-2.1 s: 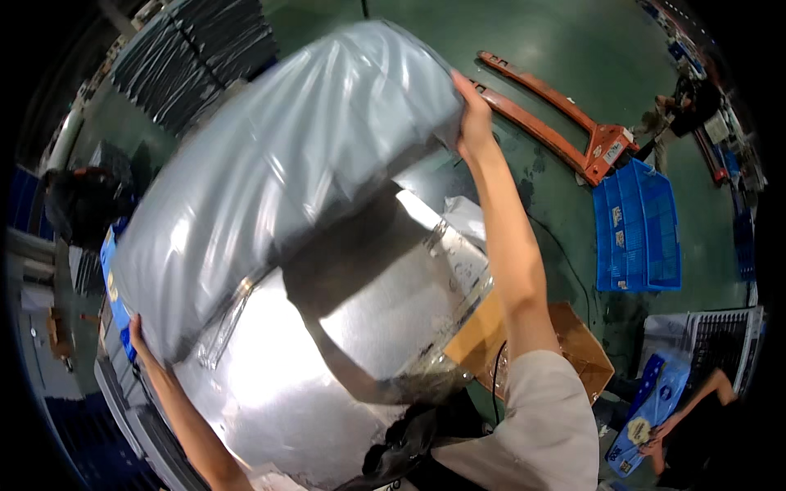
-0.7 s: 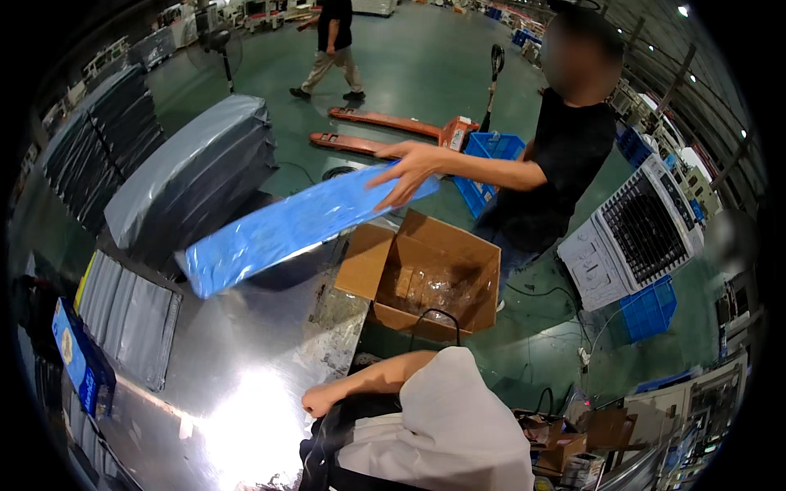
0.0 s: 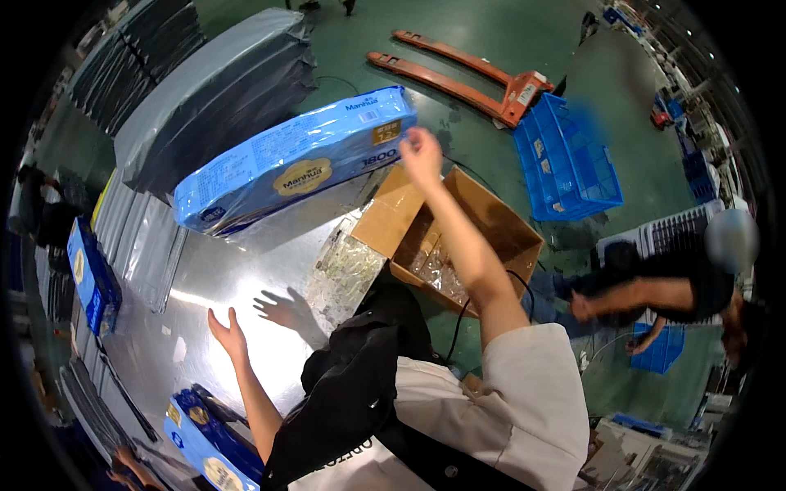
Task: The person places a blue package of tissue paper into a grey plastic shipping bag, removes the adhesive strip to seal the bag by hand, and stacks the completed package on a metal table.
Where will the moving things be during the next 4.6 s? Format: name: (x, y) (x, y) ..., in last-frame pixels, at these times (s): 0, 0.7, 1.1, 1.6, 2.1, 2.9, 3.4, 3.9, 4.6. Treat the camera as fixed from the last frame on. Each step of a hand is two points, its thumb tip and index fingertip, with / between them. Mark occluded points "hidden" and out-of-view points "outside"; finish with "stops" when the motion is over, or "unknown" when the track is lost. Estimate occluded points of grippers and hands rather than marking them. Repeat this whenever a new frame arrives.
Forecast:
blue tissue paper pack: (295, 162) (259, 223) (270, 274) (236, 299) (224, 286) (252, 274) (252, 274) hidden hidden
grey plastic shipping bag: hidden hidden hidden hidden (131, 279) (118, 268) (127, 264) (207, 329) (258, 367)
left hand: (229, 312)/(208, 311) (263, 307)/(277, 302) (258, 314)/(276, 293) (219, 355)/(216, 349) (157, 312)/(155, 309) (130, 291)/(129, 290) (166, 312)/(166, 313) (288, 400)/(288, 397) (298, 414)/(298, 413)
right hand: (400, 143)/(407, 133) (403, 151)/(383, 163) (331, 214)/(337, 224) (260, 316)/(265, 304) (158, 258)/(151, 237) (132, 236)/(123, 230) (185, 234)/(188, 229) (333, 355)/(330, 346) (303, 379)/(311, 371)

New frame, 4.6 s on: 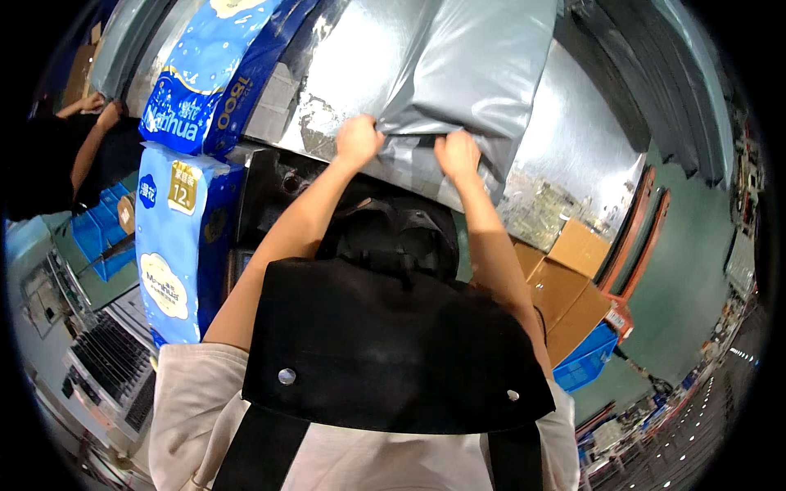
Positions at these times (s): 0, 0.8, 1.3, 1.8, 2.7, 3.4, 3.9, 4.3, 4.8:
grey plastic shipping bag: (461, 80) (452, 106) (459, 98) (463, 82) (489, 113) (541, 174) (715, 84) (731, 115) (731, 115)
blue tissue paper pack: (221, 55) (221, 55) (221, 55) (221, 55) (221, 55) (221, 55) (221, 55) (279, 7) (391, 1)
left hand: (377, 134)/(372, 132) (371, 140)/(372, 146) (364, 115)/(362, 102) (365, 116)/(374, 110) (556, 211)/(556, 206) (531, 61)/(520, 75) unknown
right hand: (441, 141)/(450, 150) (435, 223)/(435, 221) (542, 187)/(548, 166) (539, 180)/(534, 170) (628, 147)/(629, 141) (636, 251)/(625, 239) (756, 244)/(749, 231) (647, 209)/(645, 203) (469, 28)/(468, 32)

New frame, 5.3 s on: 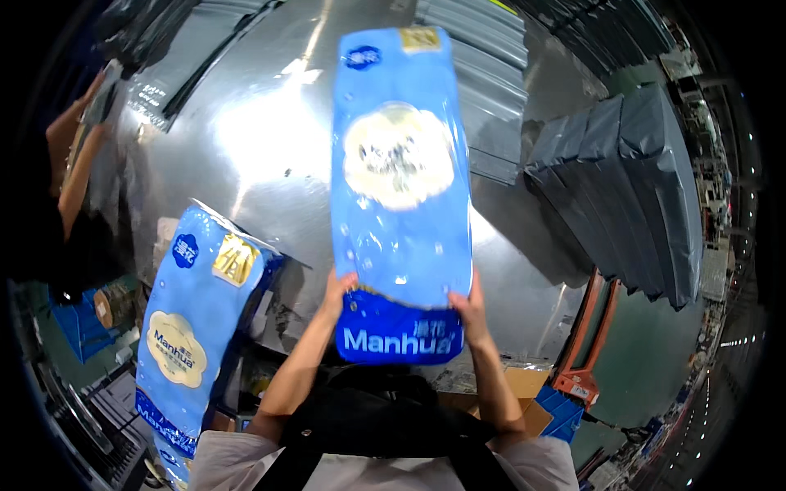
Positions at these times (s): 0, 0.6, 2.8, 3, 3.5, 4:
blue tissue paper pack: (399, 190) (446, 242) hidden hidden hidden hidden
grey plastic shipping bag: (491, 123) (466, 82) (408, 319) (414, 324) (410, 335) (408, 327)
left hand: (350, 277)/(355, 265) (446, 109)/(447, 102) (332, 362)/(331, 368) (334, 366)/(333, 372) (350, 364)/(339, 359) (337, 360)/(332, 360)
right hand: (447, 292)/(453, 264) (506, 120)/(514, 118) (423, 380)/(428, 383) (402, 350)/(410, 339) (380, 372)/(385, 366) (461, 425)/(462, 418)

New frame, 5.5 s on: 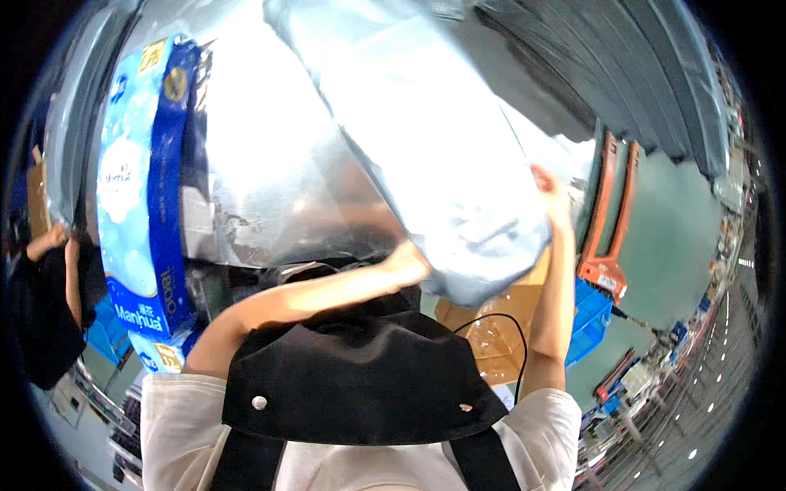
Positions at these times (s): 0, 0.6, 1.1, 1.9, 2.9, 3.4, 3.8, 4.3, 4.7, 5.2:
grey plastic shipping bag: (418, 147) (481, 223) hidden hidden hidden hidden hidden hidden hidden hidden
blue tissue paper pack: (141, 190) (141, 190) (141, 190) (198, 153) (411, 92) (449, 137) (428, 145) (428, 145) (428, 145) hidden
grey plastic shipping bag: hidden outside outside outside outside outside outside outside outside (411, 139)
left hand: (444, 251)/(442, 228) (268, 165)/(277, 164) unknown
right hand: (526, 181)/(525, 167) (593, 239)/(578, 226) (754, 259)/(750, 239) (444, 242)/(435, 243) (426, 262)/(450, 221) (473, 32)/(504, 11) outside (523, 58)/(519, 51) (485, 89)/(490, 95) (409, 268)/(408, 257)

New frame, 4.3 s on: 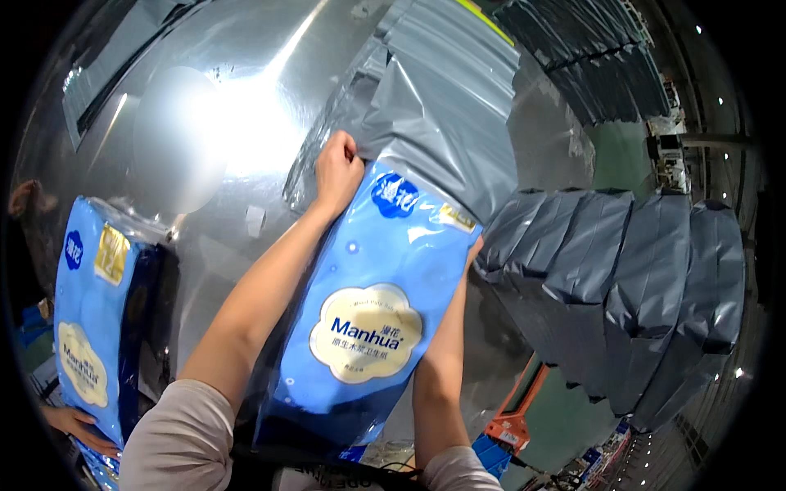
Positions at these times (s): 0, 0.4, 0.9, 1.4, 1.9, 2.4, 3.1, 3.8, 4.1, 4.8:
grey plastic shipping bag: (436, 135) (413, 143) (343, 312) (330, 321) (326, 345) (318, 350) (310, 358) (310, 296) (327, 318) (375, 352)
left hand: (367, 158)/(368, 154) (312, 229)/(306, 227) (275, 418)/(284, 415) (242, 378)/(238, 380) (237, 379)/(231, 381) (236, 364)/(230, 363) (219, 358)/(231, 344) (239, 321)/(233, 305) (300, 372)/(298, 356) (215, 260)/(227, 256)
right hand: (483, 236)/(482, 227) (433, 266)/(437, 271) (315, 420)/(316, 407) (355, 406)/(365, 415) (295, 387)/(303, 372) (283, 404)/(281, 398) (375, 407)/(370, 394) (365, 354)/(362, 349) (393, 363)/(396, 356) (473, 414)/(460, 397)

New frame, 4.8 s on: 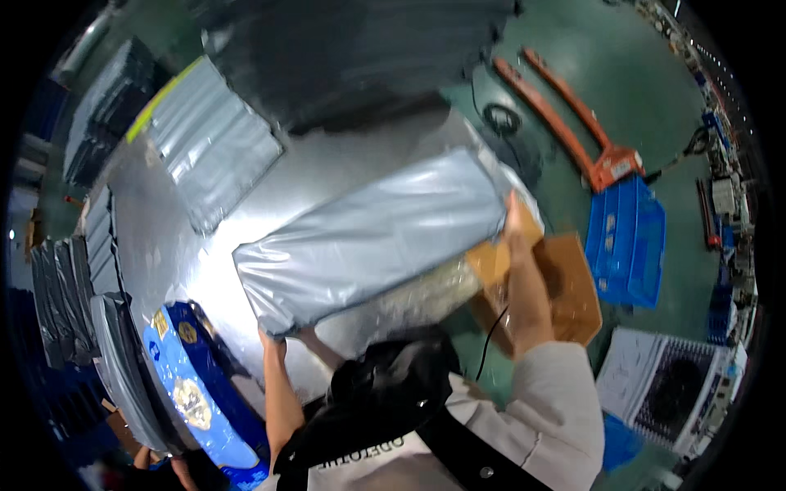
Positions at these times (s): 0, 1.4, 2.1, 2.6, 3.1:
grey plastic shipping bag: (375, 243) outside outside outside hidden
blue tissue paper pack: (203, 393) (203, 393) (236, 387) (266, 286) (288, 260)
left hand: (256, 316)/(263, 308) (214, 99)/(203, 92) (229, 413)/(241, 404) (296, 361)/(271, 327) (233, 268)/(229, 267)
right hand: (506, 188)/(492, 191) (572, 28)/(564, 25) (308, 389)/(313, 373) (334, 300)/(324, 269) (289, 205)/(300, 169)

